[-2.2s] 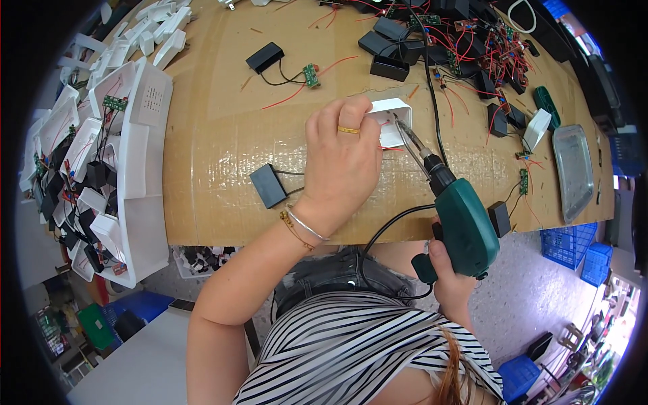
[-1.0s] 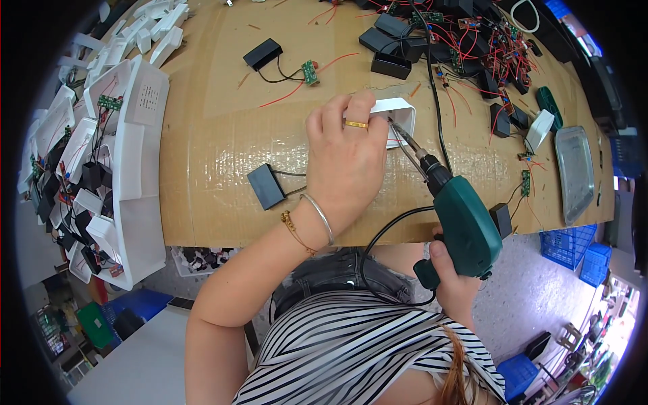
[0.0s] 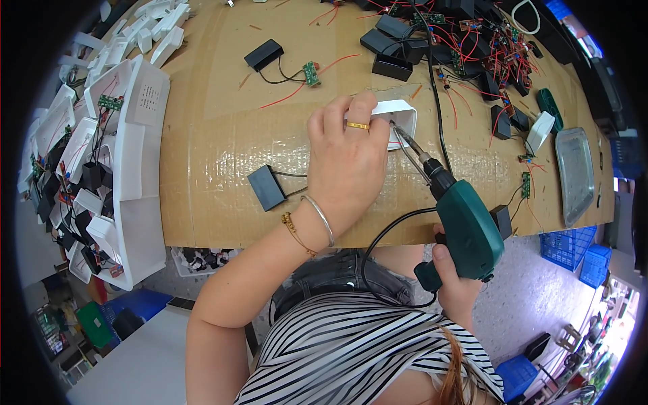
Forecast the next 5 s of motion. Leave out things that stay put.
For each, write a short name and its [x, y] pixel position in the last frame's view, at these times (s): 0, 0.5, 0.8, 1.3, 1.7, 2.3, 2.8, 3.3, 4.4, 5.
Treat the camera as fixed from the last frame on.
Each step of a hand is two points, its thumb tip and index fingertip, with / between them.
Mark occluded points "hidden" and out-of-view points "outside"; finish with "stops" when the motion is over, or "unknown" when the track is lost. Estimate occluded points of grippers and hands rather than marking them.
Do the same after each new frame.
green soldering gun: [468, 225] [471, 223] [471, 224] [474, 231] [488, 246] [485, 245] [485, 245] [470, 245] hidden [473, 230]
right hand: [435, 249]/[451, 222] [441, 244]/[445, 228] [438, 248]/[447, 228] [441, 253]/[451, 228] [452, 264]/[462, 232] [452, 262]/[460, 231] [452, 264]/[460, 230] [433, 263]/[445, 236] unknown

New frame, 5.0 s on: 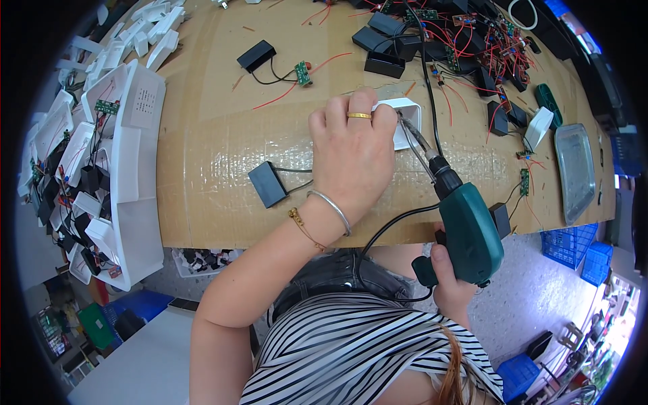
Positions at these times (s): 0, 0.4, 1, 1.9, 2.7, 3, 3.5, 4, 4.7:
green soldering gun: [470, 229] [471, 228] [470, 227] [471, 222] [487, 242] [482, 237] [484, 214] [490, 190] [488, 198]
white plastic casing: [397, 124] [398, 122] [399, 123] [398, 123] [398, 121] [381, 127] [381, 117] hidden hidden
left hand: [382, 129]/[380, 120] [383, 130]/[382, 117] [383, 129]/[381, 119] [381, 132]/[381, 121] [384, 127]/[381, 116] [385, 146]/[371, 124] [386, 152]/[365, 96] unknown
right hand: [432, 250]/[449, 223] [433, 249]/[450, 224] [432, 250]/[448, 224] [436, 245]/[450, 224] [453, 259]/[462, 227] [450, 258]/[459, 230] [456, 228]/[459, 210] [468, 216]/[459, 208] [460, 215]/[462, 200]

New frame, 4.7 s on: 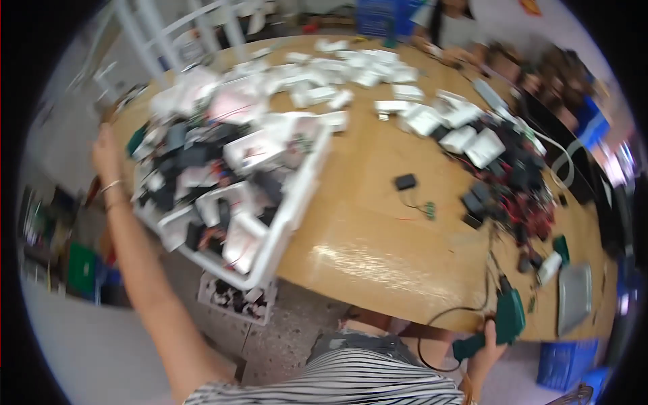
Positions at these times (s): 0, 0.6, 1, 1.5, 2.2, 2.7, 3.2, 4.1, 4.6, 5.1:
green soldering gun: [509, 314] [515, 318] [517, 317] [521, 313] [524, 314] [506, 289] [502, 293] [512, 333] [514, 340] [500, 339]
white plastic casing: [411, 114] [413, 114] [421, 122] [460, 260] [455, 241] [455, 241] [455, 241] [455, 241] [480, 268] [479, 267]
black box with wired circuit board: [405, 182] [405, 182] [405, 182] [405, 182] [397, 207] hidden hidden [398, 275] [413, 269] [416, 272]
left hand: [114, 129]/[112, 131] [415, 124]/[401, 109] [423, 134]/[415, 128] [448, 266]/[450, 248] [419, 199]/[421, 194] [431, 270]/[429, 264] [424, 291]/[429, 283] [453, 263]/[450, 258] [460, 281]/[461, 274] [467, 275]/[467, 270]
right hand: [491, 322]/[493, 315] [505, 331]/[498, 317] [505, 331]/[500, 314] [509, 327]/[502, 313] [512, 327]/[504, 312] [467, 306]/[482, 280] [462, 305]/[478, 283] [493, 345]/[495, 322] [496, 351]/[498, 330] [478, 351]/[492, 331]

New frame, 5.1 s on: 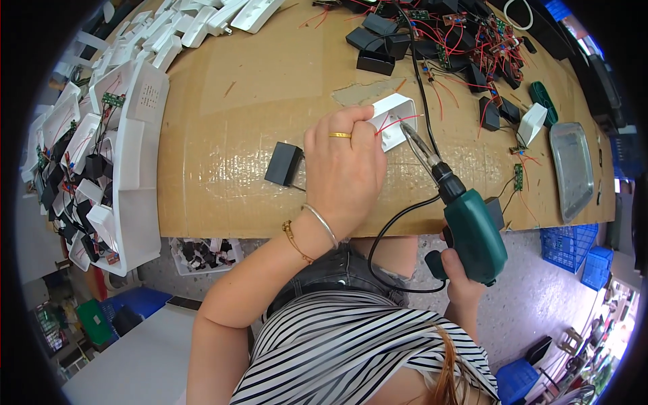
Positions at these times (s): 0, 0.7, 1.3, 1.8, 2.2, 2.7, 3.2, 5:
green soldering gun: [474, 233] [484, 229] [483, 227] [483, 227] [485, 227] [480, 225] [487, 233] [485, 229]
white plastic casing: [386, 123] [390, 132] [390, 131] [391, 129] [393, 129] [403, 124] [399, 125] [407, 128]
black box with wired circuit board: [283, 163] [282, 150] [284, 151] [286, 151] [302, 151] [315, 164] [309, 164] [307, 164]
left hand: [379, 141]/[371, 133] [372, 151]/[374, 139] [377, 144]/[376, 136] [378, 141]/[374, 137] [395, 171]/[392, 159] [399, 152]/[397, 149] [390, 142]/[386, 132] [397, 146]/[396, 128]
right hand: [441, 256]/[458, 219] [452, 253]/[466, 215] [453, 250]/[466, 213] [453, 250]/[464, 214] [458, 249]/[468, 214] [452, 248]/[463, 214] [459, 254]/[471, 217] [456, 250]/[466, 221]

